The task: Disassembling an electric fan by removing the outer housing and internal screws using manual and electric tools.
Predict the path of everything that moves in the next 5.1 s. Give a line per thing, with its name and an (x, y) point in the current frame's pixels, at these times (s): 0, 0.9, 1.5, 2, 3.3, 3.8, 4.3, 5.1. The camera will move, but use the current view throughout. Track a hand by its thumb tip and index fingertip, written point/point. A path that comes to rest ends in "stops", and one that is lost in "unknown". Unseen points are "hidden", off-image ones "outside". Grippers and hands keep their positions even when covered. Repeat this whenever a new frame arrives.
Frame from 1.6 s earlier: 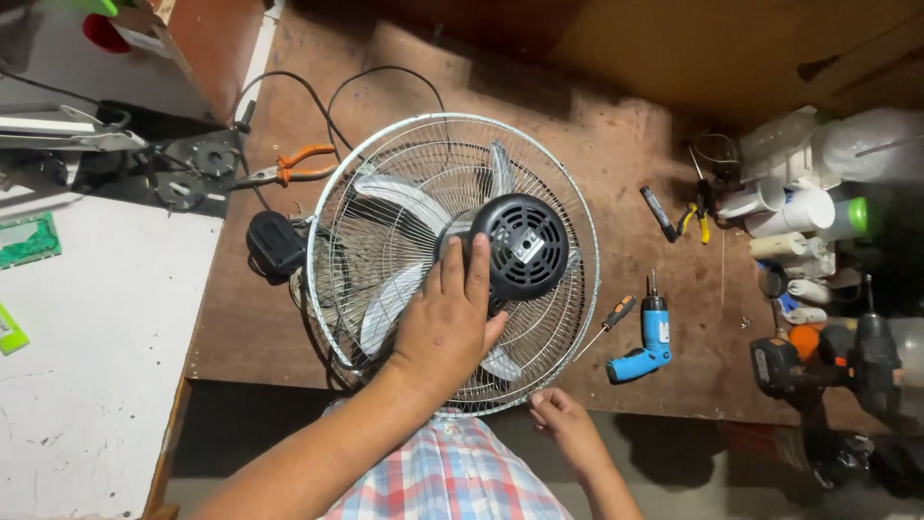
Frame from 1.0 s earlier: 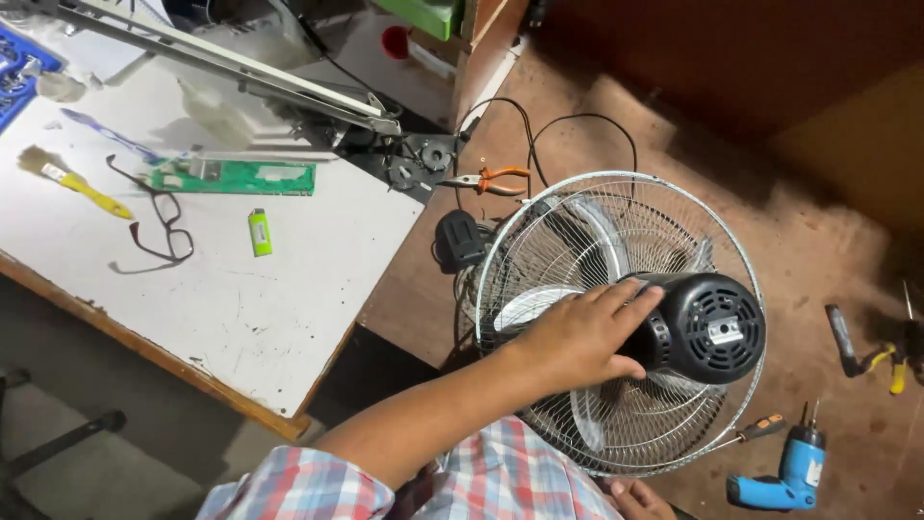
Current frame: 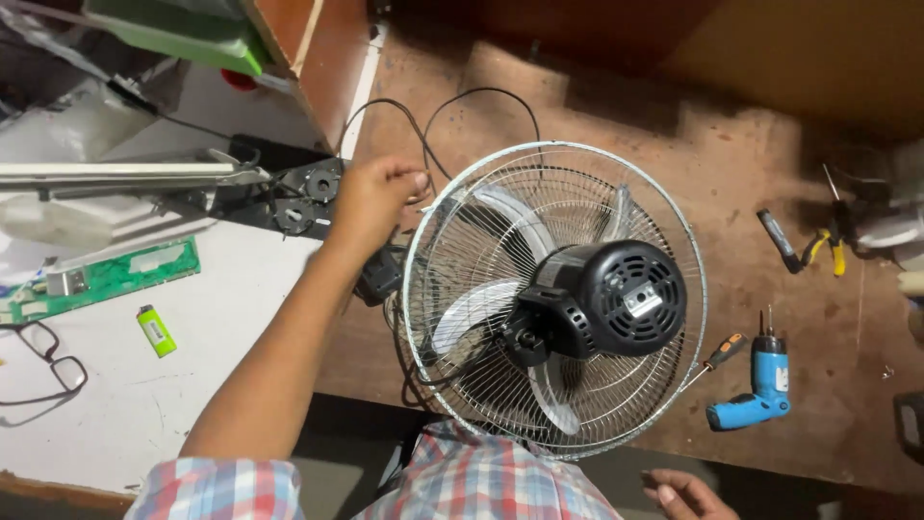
electric fan with wire cage and black motor: (566, 299) (566, 299) (566, 299) (566, 299) (564, 293) (555, 291) (558, 285) (549, 279)
small black knob with stem: hidden (681, 430) (683, 413) (736, 388) (690, 253) (659, 275) (661, 262) (661, 253)
left hand: (422, 182)/(424, 174) (659, 445)/(650, 417) (668, 434)/(665, 412) (720, 405)/(710, 399) (663, 365)/(635, 275) (655, 370)/(626, 279) (667, 366)/(624, 267) (662, 346)/(579, 246)
right hand: (663, 479)/(652, 468) (643, 442)/(632, 425) (656, 425)/(644, 423) (686, 416)/(667, 407) (664, 278)/(648, 271) (666, 296)/(639, 286) (655, 286)/(635, 277) (639, 263)/(625, 245)

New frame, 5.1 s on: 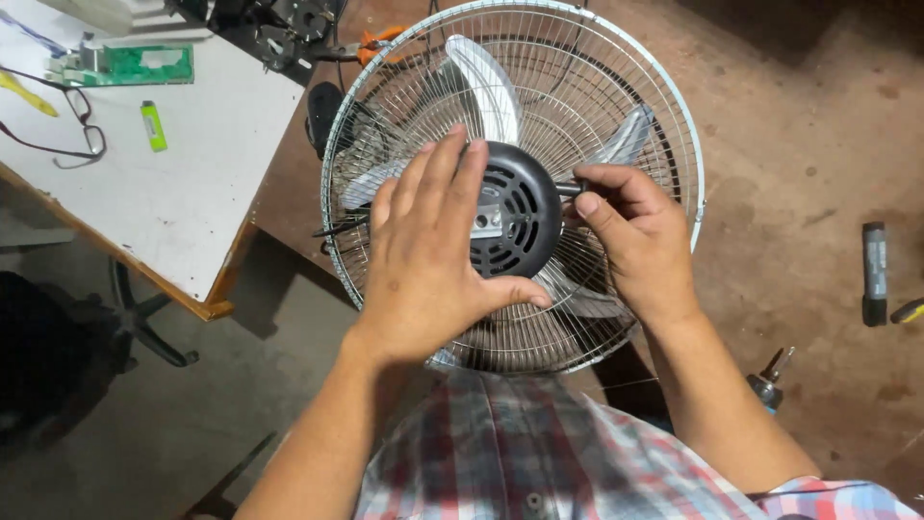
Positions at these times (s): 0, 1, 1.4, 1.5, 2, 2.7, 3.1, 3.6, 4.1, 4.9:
electric fan with wire cage and black motor: (513, 195) (491, 199) (496, 196) (498, 194) (497, 196) (500, 198) (493, 194) (507, 214) (508, 207) (507, 221)
left hand: (548, 305)/(476, 144) (561, 318)/(475, 174) (564, 321)/(473, 173) (563, 324)/(472, 172) (428, 179)/(468, 137) (438, 171)/(471, 142) (496, 207)/(489, 153) (528, 249)/(526, 163) (532, 255)/(537, 161) (557, 225)/(541, 142)
right hand: (578, 201)/(579, 175) (586, 211)/(584, 191) (564, 215)/(564, 195) (566, 209)/(562, 198) (577, 82)/(496, 116) (613, 73)/(510, 122) (809, 250)/(776, 236) (689, 425)/(686, 426) (702, 379)/(701, 356) (715, 428)/(729, 444)

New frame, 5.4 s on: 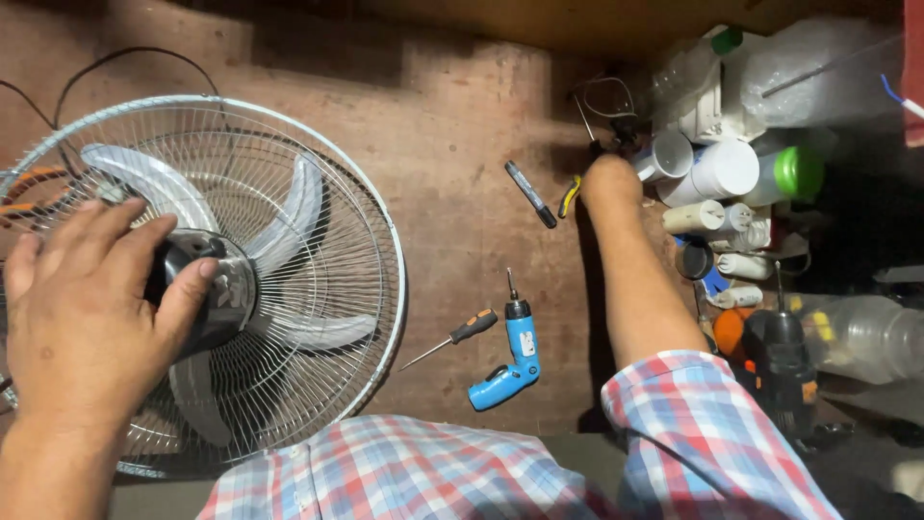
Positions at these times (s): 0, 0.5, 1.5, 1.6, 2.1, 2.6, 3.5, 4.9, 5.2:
electric fan with wire cage and black motor: (214, 285) (199, 261) (204, 252) (207, 252) (203, 255) (207, 255) (207, 257) (197, 256) (194, 259)
black and red screwdriver: (593, 142) (575, 160) (335, 205) (323, 213) (305, 215) (306, 223) (293, 228) stops
left hand: (206, 269)/(163, 220) (210, 284)/(185, 251) (215, 267)/(202, 264) (219, 269)/(201, 266) (228, 269)/(204, 268) (229, 268)/(204, 265) (231, 266)/(214, 272) (208, 265)/(209, 282) (205, 274)/(202, 281)
right hand: (600, 183)/(600, 185) (585, 187)/(577, 179) (368, 207)/(365, 181) (359, 217)/(354, 191) (338, 221)/(333, 197) (340, 221)/(331, 207) (313, 212)/(313, 201) (312, 212)/(322, 211) (327, 232)/(322, 208)

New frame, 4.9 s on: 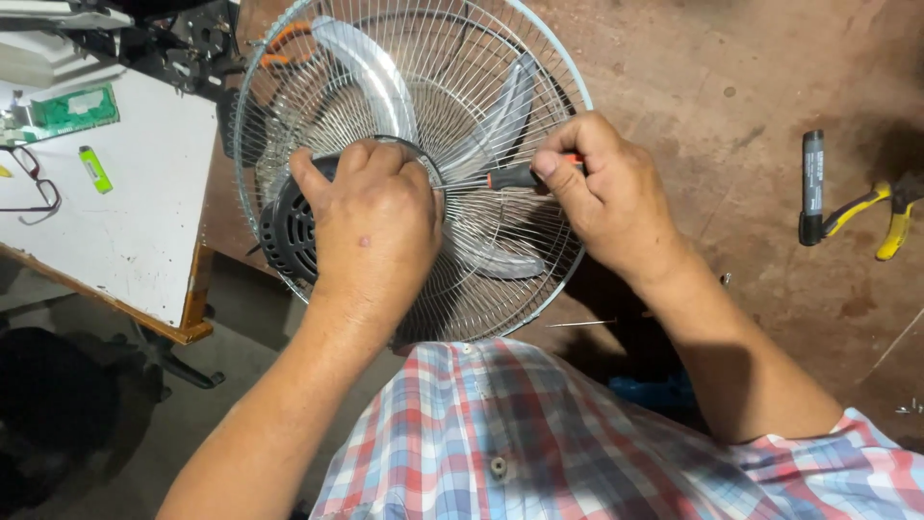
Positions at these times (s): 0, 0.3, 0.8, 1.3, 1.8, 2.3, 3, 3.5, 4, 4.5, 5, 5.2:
electric fan with wire cage and black motor: (413, 173) (409, 174) (402, 170) (407, 178) (402, 173) (402, 181) (402, 181) (399, 182) stops
black and red screwdriver: (511, 178) (516, 172) (511, 165) (513, 167) (505, 158) (508, 167) (501, 178) (497, 173) (503, 178) (489, 175) (478, 173) (486, 180)
left hand: (420, 185)/(417, 203) (415, 193)/(410, 199) (387, 206)/(403, 199) (426, 209)/(396, 191) (416, 188)/(381, 195) (417, 191)/(386, 202) (416, 195)/(378, 204) (415, 194)/(380, 202) (416, 192)/(386, 200) (421, 190)/(391, 197) (415, 192)/(388, 201) (417, 192)/(385, 202)
right hand: (542, 159)/(551, 157) (547, 186)/(551, 154) (545, 171)/(546, 147) (550, 171)/(550, 142) (537, 149)/(542, 142) (548, 167)/(548, 132) (530, 169)/(553, 166) (546, 172)/(541, 144) (541, 192)/(542, 150) (522, 178)/(507, 134) (508, 157)/(512, 152) (517, 153)/(534, 165)

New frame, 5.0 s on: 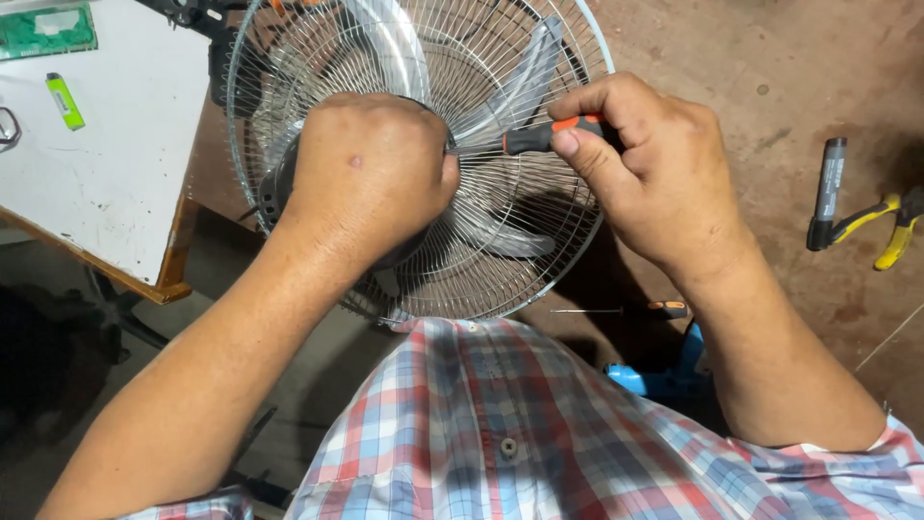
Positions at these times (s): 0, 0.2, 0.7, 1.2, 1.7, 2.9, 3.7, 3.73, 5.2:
electric fan with wire cage and black motor: (419, 144) (424, 143) (416, 141) (375, 170) (386, 172) (480, 183) stops
black and red screwdriver: (531, 139) (535, 148) (537, 142) (780, 177) (716, 187) hidden (720, 205) stops
black oval switch box with cord: (230, 72) (230, 72) (230, 72) (230, 72) (230, 72) (230, 72) (210, 321) (224, 333) (394, 269)
left hand: (442, 156)/(412, 163) (445, 156)/(410, 164) (435, 147)/(409, 163) (292, 158)/(297, 130) (254, 272)/(255, 245) (293, 245)/(299, 235) (16, 283)/(80, 307) (19, 305)/(81, 331) (273, 348)/(343, 271)
right hand: (562, 125)/(563, 121) (568, 122)/(579, 139) (577, 107)/(586, 157) (775, 209)/(783, 177) (686, 220)/(704, 192) (687, 224)/(679, 249) (516, 353)/(510, 324) (482, 371)/(474, 338) (347, 374)/(417, 283)

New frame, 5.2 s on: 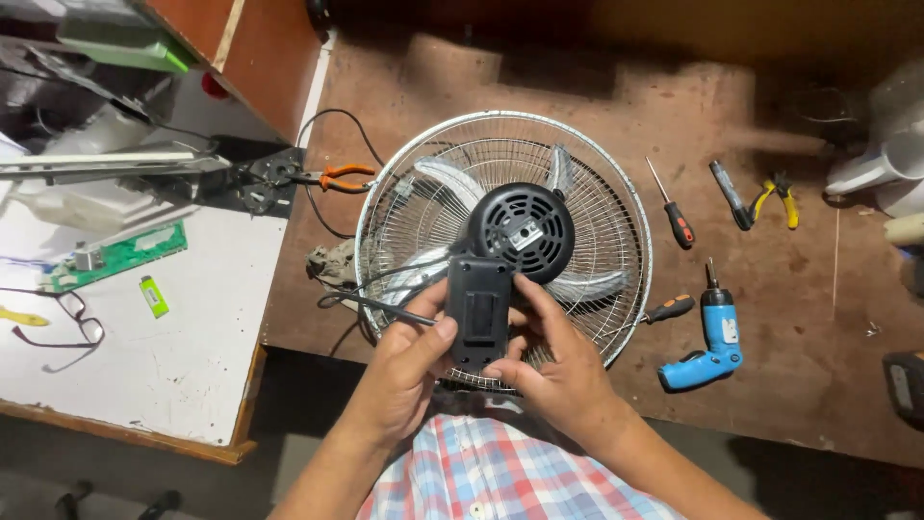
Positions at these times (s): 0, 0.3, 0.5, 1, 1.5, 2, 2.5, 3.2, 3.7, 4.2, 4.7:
black oval switch box with cord: (478, 311) (481, 304) (473, 309) (518, 295) (524, 201) (515, 205) (475, 208) (498, 213) (498, 216) (471, 239) (499, 221)
left hand: (456, 320)/(472, 278) (478, 304)/(486, 262) (491, 312)/(467, 256) (521, 341)/(502, 257) (546, 231)/(504, 183) (531, 242)/(493, 184) (497, 231)/(467, 204) (513, 252)/(481, 193) (496, 258)/(474, 195) (474, 284)/(441, 227) (476, 331)/(448, 281)
right hand: (487, 370)/(518, 279) (509, 351)/(514, 275) (518, 347)/(514, 274) (563, 301)/(522, 296) (564, 190)/(558, 159) (572, 198)/(547, 165) (513, 274)/(524, 196) (504, 283)/(525, 195) (503, 281)/(523, 196) (502, 282)/(520, 199) (534, 265)/(545, 193)

